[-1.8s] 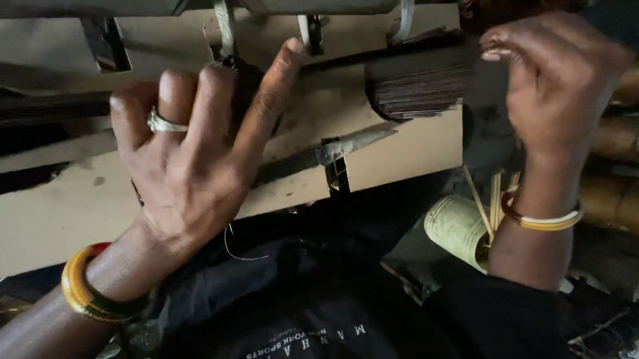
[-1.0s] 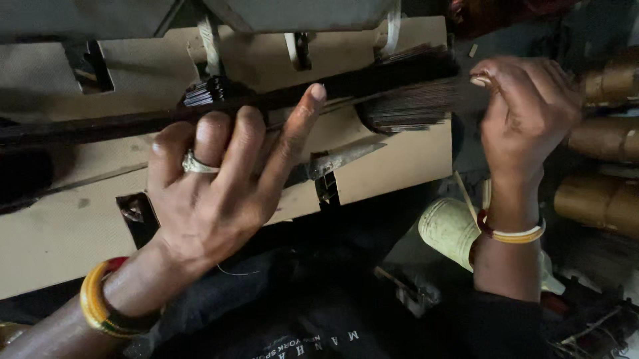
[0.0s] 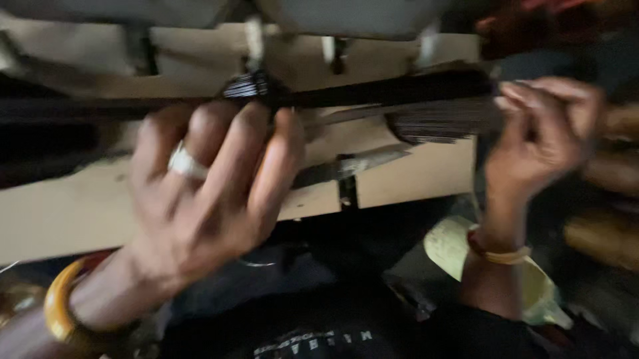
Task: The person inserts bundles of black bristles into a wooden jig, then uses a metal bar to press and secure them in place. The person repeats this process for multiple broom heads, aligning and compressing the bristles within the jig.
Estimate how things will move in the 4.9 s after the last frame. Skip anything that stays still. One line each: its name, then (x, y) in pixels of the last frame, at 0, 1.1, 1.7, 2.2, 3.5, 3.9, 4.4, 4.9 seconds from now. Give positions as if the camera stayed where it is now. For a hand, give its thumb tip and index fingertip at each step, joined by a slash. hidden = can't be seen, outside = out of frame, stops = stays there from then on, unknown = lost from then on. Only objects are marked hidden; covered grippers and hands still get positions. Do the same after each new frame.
long grey steel lamination strips: (300, 125) (282, 101) hidden hidden hidden hidden hidden hidden
left hand: (269, 131)/(278, 111) (236, 118)/(238, 98) (150, 114)/(74, 18) (128, 107)/(58, 26) unknown
right hand: (515, 91)/(510, 88) (498, 94)/(497, 92) (394, 111)/(366, 67) (374, 89)/(328, 80) outside outside outside (383, 0)/outside

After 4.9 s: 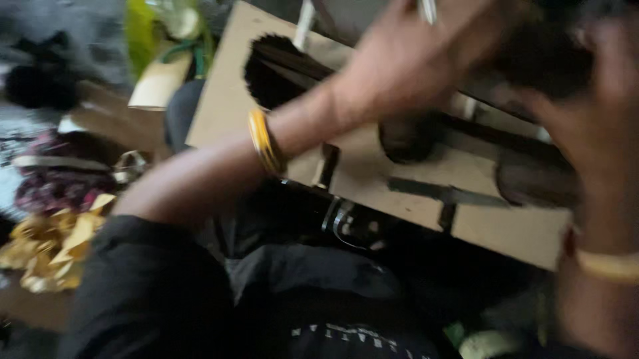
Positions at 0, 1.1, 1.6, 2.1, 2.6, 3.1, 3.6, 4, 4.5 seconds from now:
thin grey steel lamination strips: (539, 58) (340, 148) (341, 113) (349, 104) (342, 96) (362, 109) (365, 112) (371, 109) hidden
left hand: (452, 78)/(503, 41) (235, 76)/(229, 76) (242, 48)/(228, 47) (241, 35)/(228, 39) (217, 45)/(196, 40) (231, 84)/(229, 76) (246, 93)/(242, 85) (281, 85)/(283, 49) unknown
right hand: (520, 103)/(565, 70) (420, 221)/(422, 204) (417, 176)/(426, 161) (423, 167)/(430, 152) (408, 162)/(417, 139) (449, 148)/(471, 144) (454, 147)/(473, 138) (450, 151)/(482, 119) (464, 151)/(465, 116)

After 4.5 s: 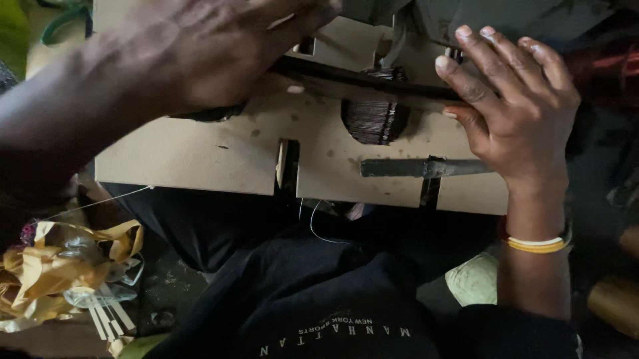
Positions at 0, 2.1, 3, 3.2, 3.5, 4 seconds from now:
long grey steel lamination strips: hidden (440, 12) (411, 126) (403, 119) (393, 116) (404, 122)

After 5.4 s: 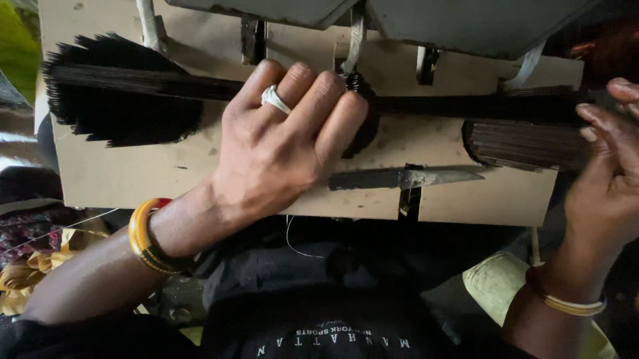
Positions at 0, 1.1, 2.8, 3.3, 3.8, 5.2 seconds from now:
thin grey steel lamination strips: hidden hidden outside outside outside (234, 101)
left hand: (329, 111)/(339, 103) (247, 98)/(220, 24) unknown
right hand: (602, 120)/(581, 113) (452, 103)/(405, 103) outside outside (462, 40)/outside (357, 140)/(375, 123)

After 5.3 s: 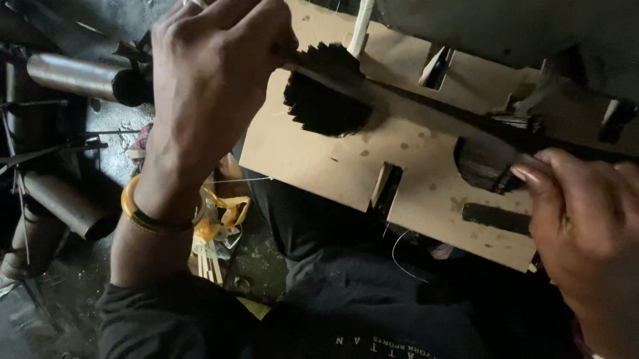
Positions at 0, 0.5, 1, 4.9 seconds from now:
thin grey steel lamination strips: (419, 115) (422, 115) (408, 144) hidden
left hand: (285, 36)/(272, 44) (265, 51)/(262, 51) (269, 77)/(265, 80) (542, 99)/(551, 57)
right hand: (516, 174)/(539, 165) (523, 160)/(546, 141) (512, 203)/(507, 182) outside

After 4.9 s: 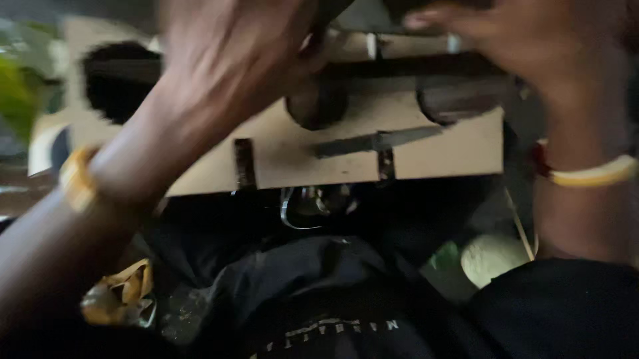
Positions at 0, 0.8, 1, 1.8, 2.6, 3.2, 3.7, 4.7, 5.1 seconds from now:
long grey steel lamination strips: (364, 14) (324, 103) (322, 106) (318, 110) (322, 112) (334, 126) (330, 123) (325, 96) hidden
left hand: (309, 45)/(295, 12) (302, 92)/(371, 76) (306, 106)/(357, 79) (314, 106)/(359, 68) (320, 112)/(361, 75) (293, 130)/(318, 110) (302, 136)/(316, 101) (325, 90)/(359, 58) (314, 96)/(321, 71)
right hand: (451, 23)/(485, 30) (543, 81)/(537, 80) (553, 74)/(541, 76) (549, 57)/(537, 61) (548, 73)/(536, 68) (503, 98)/(503, 96) (499, 104)/(501, 112) (570, 90)/(608, 72) (572, 126)/(583, 114)

